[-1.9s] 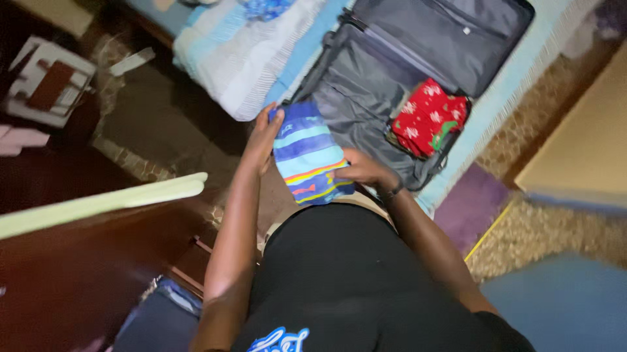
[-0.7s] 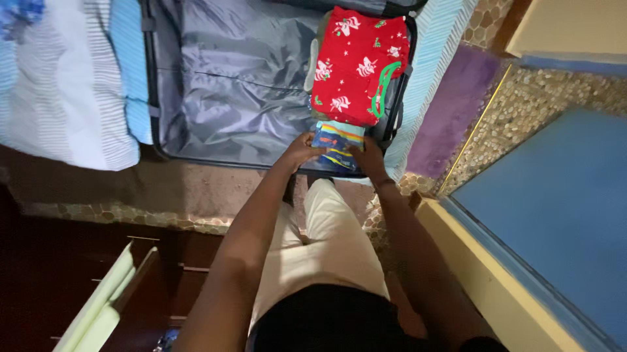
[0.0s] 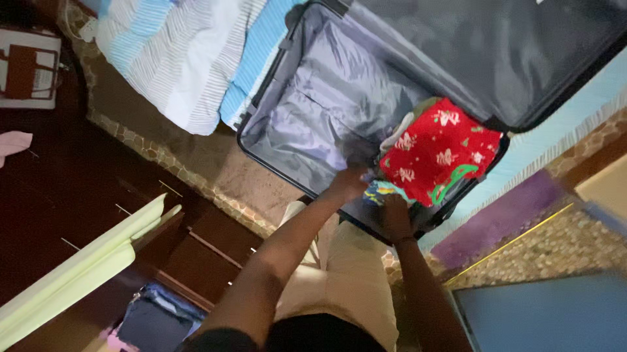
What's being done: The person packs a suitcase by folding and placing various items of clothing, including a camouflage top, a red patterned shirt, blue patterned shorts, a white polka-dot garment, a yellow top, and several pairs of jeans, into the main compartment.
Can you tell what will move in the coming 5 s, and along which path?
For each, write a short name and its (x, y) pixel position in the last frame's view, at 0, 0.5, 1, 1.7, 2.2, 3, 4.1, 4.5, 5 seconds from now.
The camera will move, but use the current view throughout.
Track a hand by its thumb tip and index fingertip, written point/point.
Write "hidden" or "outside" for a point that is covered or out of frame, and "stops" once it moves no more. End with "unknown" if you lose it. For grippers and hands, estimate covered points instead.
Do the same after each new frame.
blue patterned shorts: outside outside outside (247, 178) (265, 206) (289, 192) (278, 198) (297, 206) (269, 201)
left hand: (366, 185)/(366, 172) (284, 56)/(289, 40) outside (270, 203)/(276, 171) (280, 176)/(288, 142) (295, 134)/(323, 133) (228, 134)/(244, 148) (259, 134)/(262, 120) (243, 145)/(294, 131)
right hand: (382, 207)/(382, 200) (382, 211)/(381, 208) (344, 184)/(346, 182) (300, 141)/(292, 125) (293, 191)/(294, 152) (310, 164)/(310, 140) (389, 104)/(376, 96) (370, 135)/(362, 119) (389, 125)/(397, 100)

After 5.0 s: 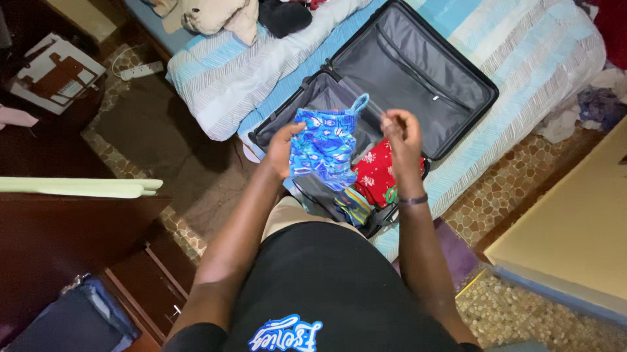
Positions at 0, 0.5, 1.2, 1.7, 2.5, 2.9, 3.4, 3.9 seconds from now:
blue patterned shorts: (325, 147) (340, 139) (345, 158) (352, 172) (345, 156) (359, 151) (390, 175) (428, 149)
left hand: (303, 125)/(331, 124) (297, 123)/(303, 125) (333, 144)/(349, 137) (350, 155)/(358, 136) (305, 114)/(317, 118) (306, 123)/(315, 120) (346, 178)/(345, 173) (395, 217)/(398, 179)
right hand: (388, 119)/(390, 110) (382, 124)/(378, 122) (383, 132)/(367, 127) (347, 143)/(333, 135) (376, 177)/(360, 168) (418, 179)/(380, 163) (393, 197)/(395, 190) (397, 191)/(397, 183)

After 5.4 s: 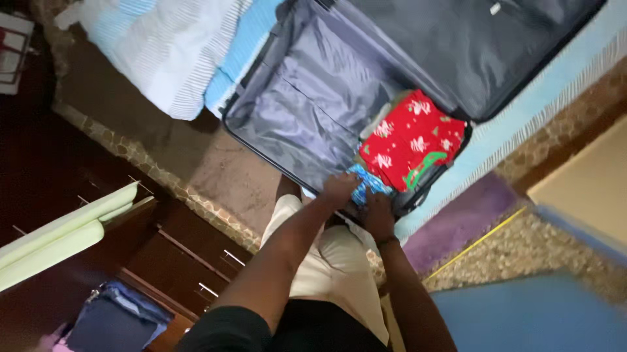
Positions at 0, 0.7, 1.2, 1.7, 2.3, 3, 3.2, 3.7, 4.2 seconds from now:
blue patterned shorts: (368, 183) (363, 196) (326, 207) stops
white polka-dot garment: hidden hidden outside outside (247, 47) (272, 132) (264, 164) (294, 171) (286, 181)
left hand: (350, 190)/(358, 181) (336, 185)/(340, 177) outside unknown
right hand: (363, 206)/(367, 185) (355, 209)/(365, 197) (304, 159)/(309, 151) (291, 156)/(291, 146) (236, 120)/(260, 100) (298, 140)/(293, 136) (316, 156)/(313, 150) (352, 183)/(354, 164) (369, 202)/(376, 184)

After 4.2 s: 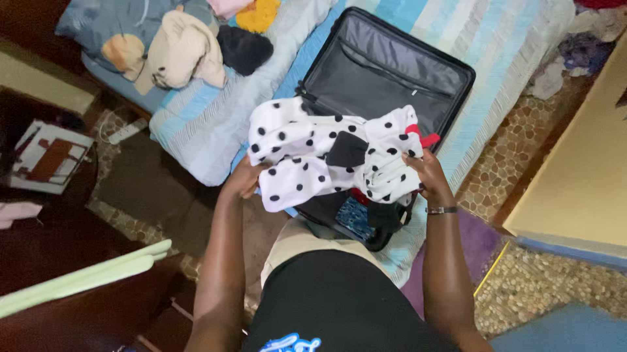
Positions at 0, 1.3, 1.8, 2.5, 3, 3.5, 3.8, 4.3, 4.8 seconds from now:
white polka-dot garment: (335, 156) (332, 175) (327, 178) (316, 175) (330, 152) (359, 157) (359, 144) stops
left hand: (271, 166)/(269, 146) (322, 174)/(316, 151) (296, 164)/(304, 158) (292, 170)/(293, 167) (312, 140)/(309, 134) (366, 142)/(375, 138) (348, 160)/(340, 141) (365, 160)/(358, 135) (355, 158)/(367, 123)
right hand: (404, 156)/(404, 147) (344, 165)/(337, 149) (376, 142)/(343, 152) (339, 171)/(343, 165) (351, 157)/(352, 155) (350, 179)/(347, 183) (347, 184)/(352, 185) (370, 138)/(380, 126) (376, 141)/(387, 127)

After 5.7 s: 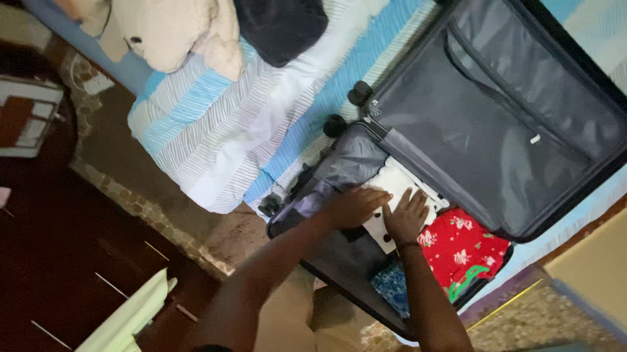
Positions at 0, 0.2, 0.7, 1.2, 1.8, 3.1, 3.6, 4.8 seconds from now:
yellow top: hidden hidden outside outside (287, 248) (329, 235) (345, 224) (330, 236)
left hand: (370, 207)/(387, 190) (350, 140)/(353, 129) outside (300, 47)/(287, 43) (278, 226)/(296, 209) (231, 219)/(311, 221) (297, 202)/(302, 195) (275, 238)/(264, 197)
right hand: (383, 203)/(411, 189) (383, 199)/(412, 185) (374, 199)/(402, 187) (367, 203)/(396, 190) (318, 220)/(296, 218) (403, 235)/(377, 230) (404, 233)/(402, 217) (404, 236)/(414, 226)

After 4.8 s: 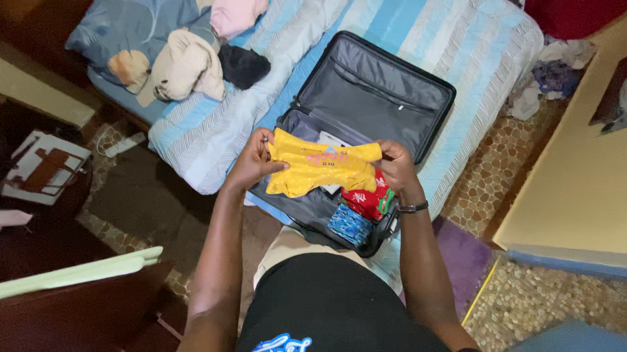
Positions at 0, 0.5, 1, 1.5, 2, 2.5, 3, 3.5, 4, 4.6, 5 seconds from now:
yellow top: (321, 163) (324, 154) (329, 164) (330, 166) (330, 165) (324, 162) (337, 189) (334, 209) (354, 176) (365, 173) (365, 173)
left hand: (286, 168)/(278, 141) (282, 157)/(281, 129) (281, 154)/(284, 151) (291, 164)/(294, 149) (309, 162)/(312, 164) (300, 163)/(309, 155) (325, 196)/(320, 181) (314, 200)/(315, 193) (339, 175)/(334, 160) (358, 189)/(359, 168) (352, 174)/(356, 162)
right hand: (370, 162)/(374, 151) (373, 155)/(375, 132) (382, 154)/(388, 145) (378, 162)/(375, 154) (330, 194)/(320, 170) (356, 180)/(327, 175) (344, 198)/(340, 182) (347, 209)/(345, 198) (373, 187)/(381, 175) (358, 189)/(371, 174) (351, 204)/(372, 178)

